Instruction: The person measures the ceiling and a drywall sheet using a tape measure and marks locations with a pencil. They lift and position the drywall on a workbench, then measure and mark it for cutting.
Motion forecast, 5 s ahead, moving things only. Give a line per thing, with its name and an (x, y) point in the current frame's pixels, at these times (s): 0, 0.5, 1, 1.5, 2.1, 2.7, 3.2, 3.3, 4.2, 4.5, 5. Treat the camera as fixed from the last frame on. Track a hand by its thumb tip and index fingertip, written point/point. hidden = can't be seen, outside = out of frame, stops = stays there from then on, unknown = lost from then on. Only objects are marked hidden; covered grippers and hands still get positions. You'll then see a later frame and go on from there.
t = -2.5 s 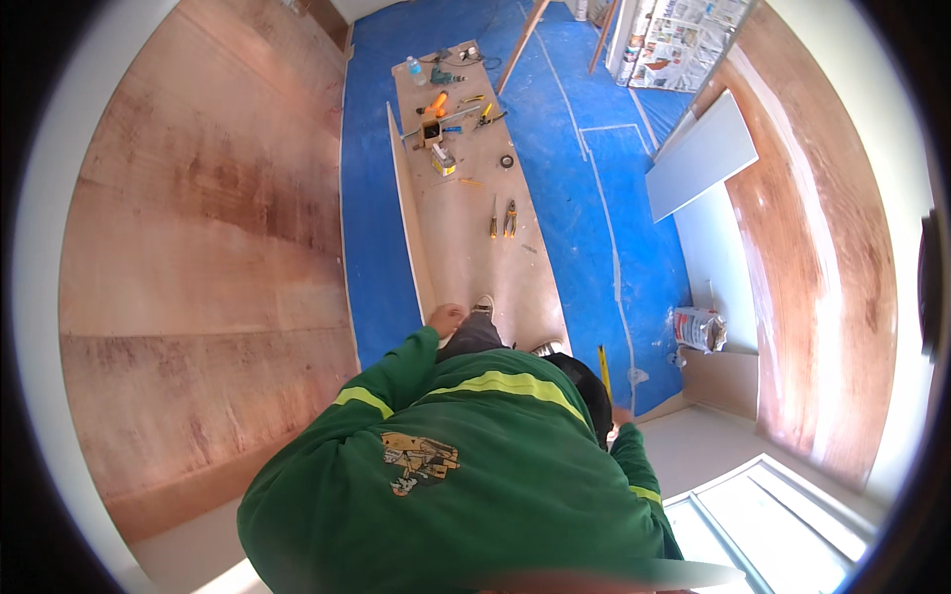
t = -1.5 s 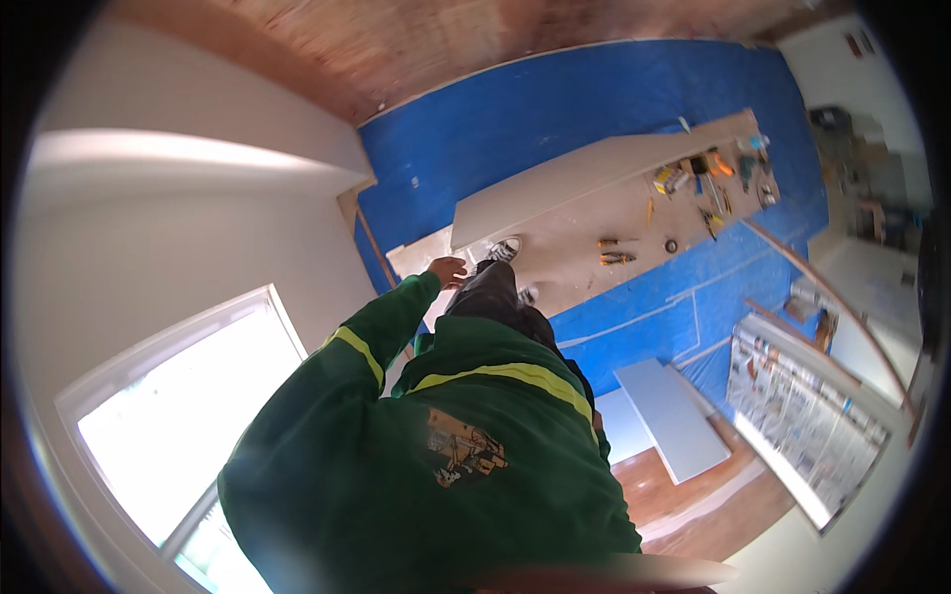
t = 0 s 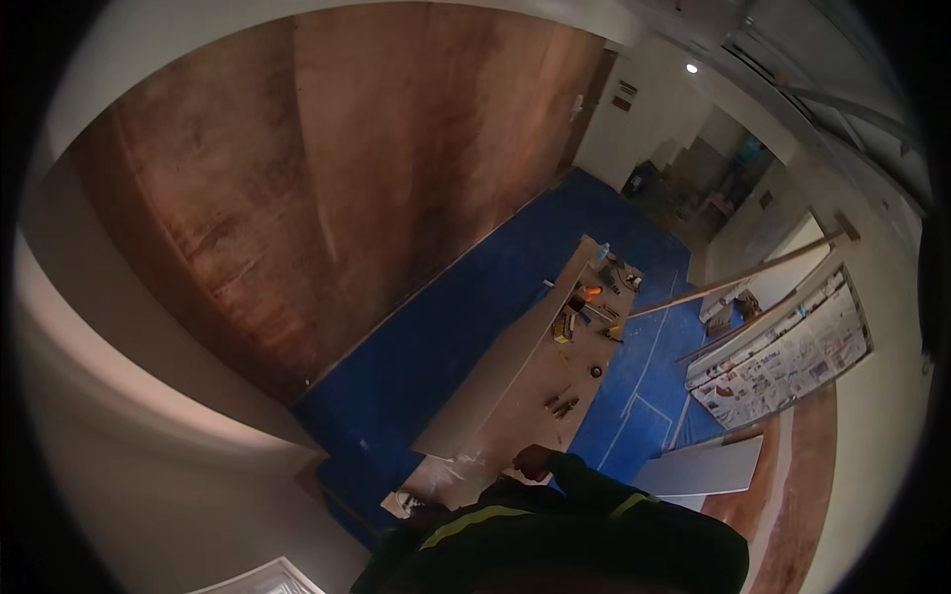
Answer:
yellow tape measure with red case: hidden (504, 463) (569, 414) (569, 376) (594, 388) (591, 372) (553, 372) (554, 368) (603, 41) outside outside
yellow-orange pencil: (566, 356) (566, 356) (566, 356) (566, 356) (566, 356) (561, 382) (605, 394) (609, 382) (627, 127) (669, 1) outside
left hand: (429, 502)/(434, 502) (505, 443)/(505, 437) (541, 446)/(537, 455) (545, 405)/(546, 412) (562, 400)/(560, 406) (563, 390)/(561, 396) (554, 410)/(556, 417) (547, 408)/(546, 418) (547, 53)/(540, 57) outside unknown
right hand: (526, 473)/(522, 470) (503, 445)/(494, 446) (601, 379)/(589, 384) (614, 395)/(613, 398) (566, 384)/(571, 383) (550, 404)/(554, 407) (586, 416)/(589, 418) (596, 404)/(595, 407) (646, 138)/(627, 138) (724, 32)/(693, 19) (729, 4)/(723, 3)

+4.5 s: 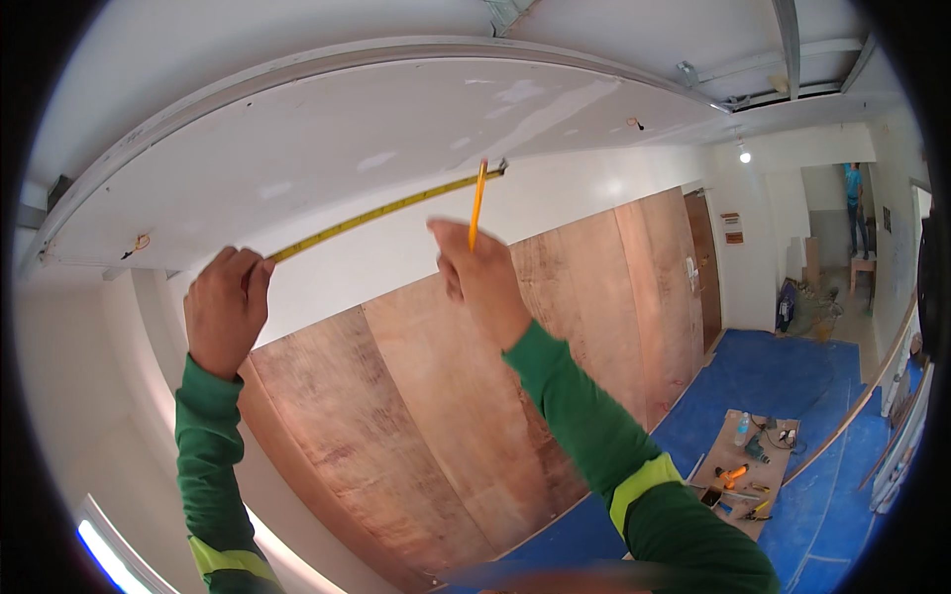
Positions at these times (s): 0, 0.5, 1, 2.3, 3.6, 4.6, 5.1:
yellow tape measure with red case: (379, 212) (428, 143) (417, 79) (471, 71) (451, 66) (433, 69) (433, 69)
yellow-orange pencil: (477, 205) (558, 125) (590, 90) (560, 89) (545, 70) (508, 102) (471, 123)
left hand: (263, 261)/(254, 276) (277, 178)/(260, 186) (200, 127)/(185, 142) (265, 83)/(247, 92) (244, 99)/(231, 102) stops
right hand: (444, 230)/(432, 241) (525, 133)/(521, 141) (565, 84)/(562, 89) (549, 81)/(543, 87) (536, 75)/(521, 82) (507, 88)/(503, 82) (475, 101)/(475, 98)

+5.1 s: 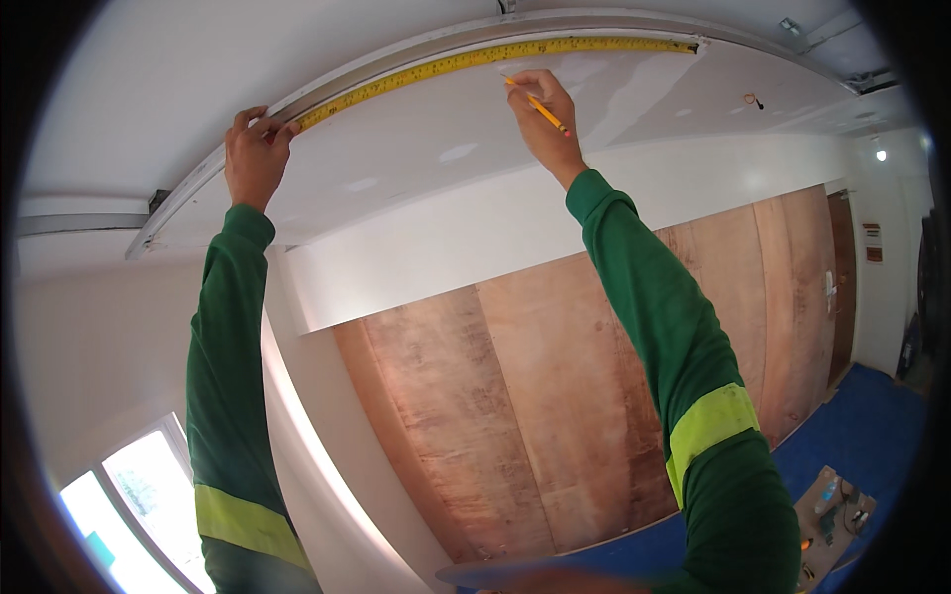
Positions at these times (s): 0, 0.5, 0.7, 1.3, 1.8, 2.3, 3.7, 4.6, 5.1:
yellow-orange pencil: (541, 108) (543, 100) (539, 102) (518, 102) (505, 99) (511, 102) (499, 103) stops
right hand: (514, 87)/(518, 83) (522, 78)/(527, 73) (515, 79)/(520, 75) (497, 85)/(497, 77) (485, 83)/(488, 74) (489, 80)/(492, 70) (478, 84)/(479, 74) stops

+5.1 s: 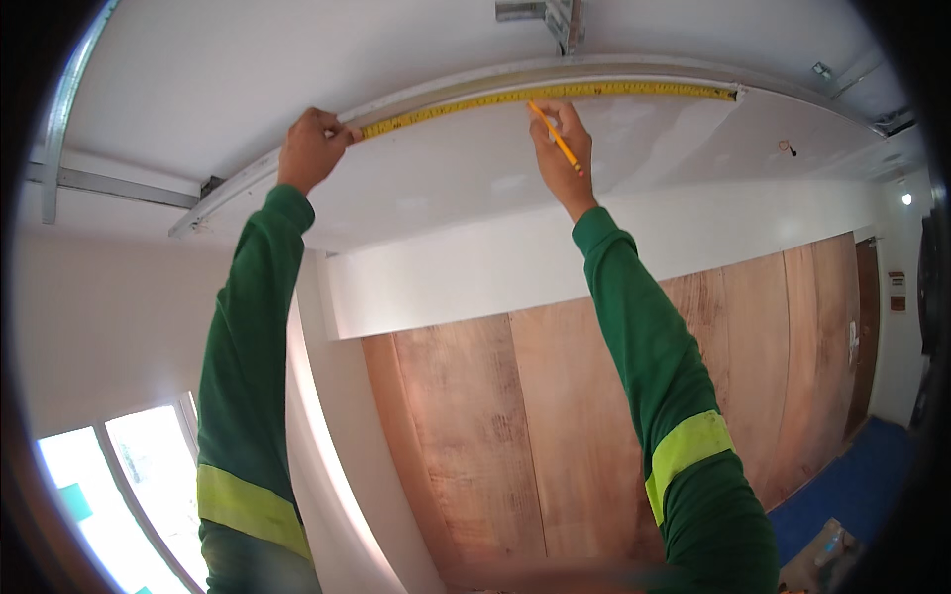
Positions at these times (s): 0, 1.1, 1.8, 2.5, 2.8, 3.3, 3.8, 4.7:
yellow tape measure with red case: (528, 95) (366, 122) (359, 125) (520, 89) (515, 93) (574, 257) (511, 426) hidden
yellow-orange pencil: (557, 138) (563, 147) (566, 147) (671, 447) (693, 556) outside outside (634, 196)
left hand: (355, 130)/(338, 133) (354, 125)/(331, 124) (352, 126)/(333, 130) (356, 127)/(340, 129) (357, 123)/(350, 125) (432, 231)/(427, 238) (423, 376)/(415, 378) outside
right hand: (536, 117)/(538, 106) (533, 114)/(538, 107) (531, 111)/(537, 106) (657, 426)/(659, 423) (684, 538)/(685, 536) outside (755, 566)/(751, 571) (580, 166)/(584, 159)

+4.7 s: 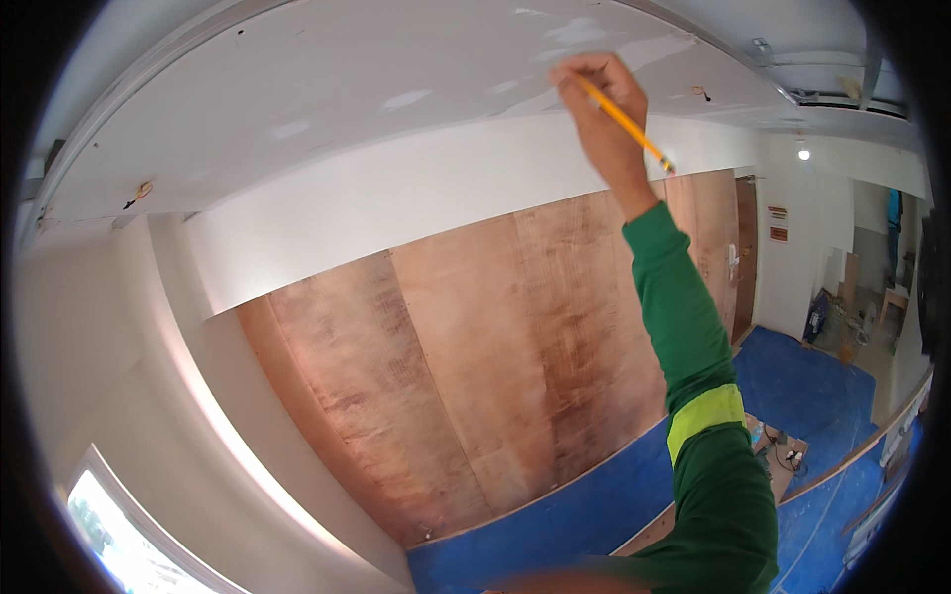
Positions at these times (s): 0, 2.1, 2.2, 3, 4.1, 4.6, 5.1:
yellow-orange pencil: (623, 120) (578, 41) (577, 40) (578, 37) (643, 152) (576, 540) (598, 582)
left hand: outside outside outside outside (445, 590)/(445, 592) (479, 565)/(479, 565) (563, 571)/(567, 564)
right hand: (560, 78)/(565, 71) (528, 6)/outside (529, 4)/outside (532, 2)/outside (596, 104)/(597, 106) (551, 529)/(552, 533) (577, 572)/(577, 570)

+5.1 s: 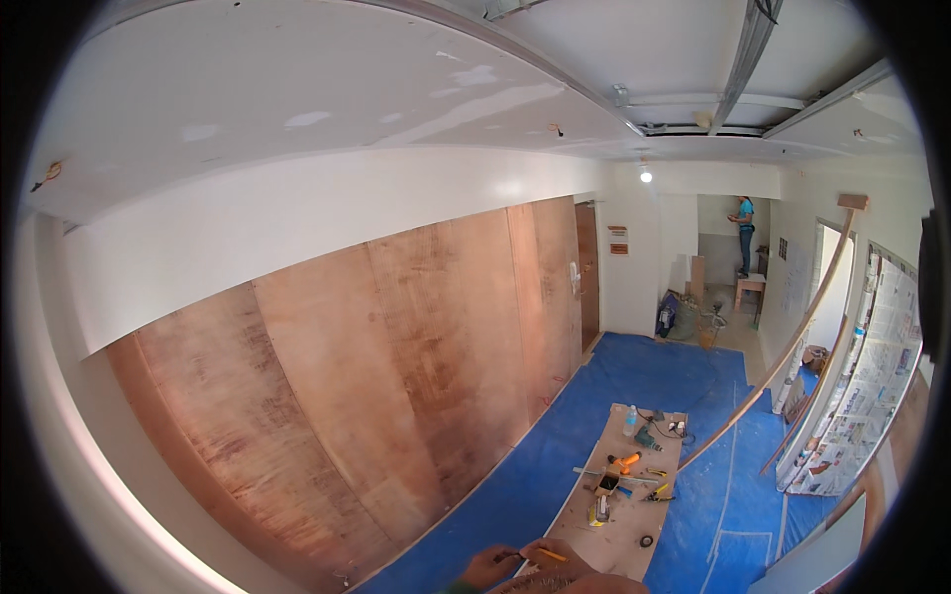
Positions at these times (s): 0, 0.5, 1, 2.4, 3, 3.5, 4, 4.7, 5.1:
yellow tape measure with red case: (502, 558) (536, 474) (590, 259) outside outside outside outside stops
yellow-orange pencil: (551, 555) (597, 567) (834, 271) outside outside outside outside outside outside
left hand: (511, 559)/(510, 554) (535, 564)/(531, 565) (416, 314)/(420, 315) (418, 59)/(412, 63) (425, 53)/(419, 55) stops
right hand: (527, 554)/(524, 553) (568, 563)/(563, 566) (790, 202)/(780, 192) outside outside outside outside outside outside

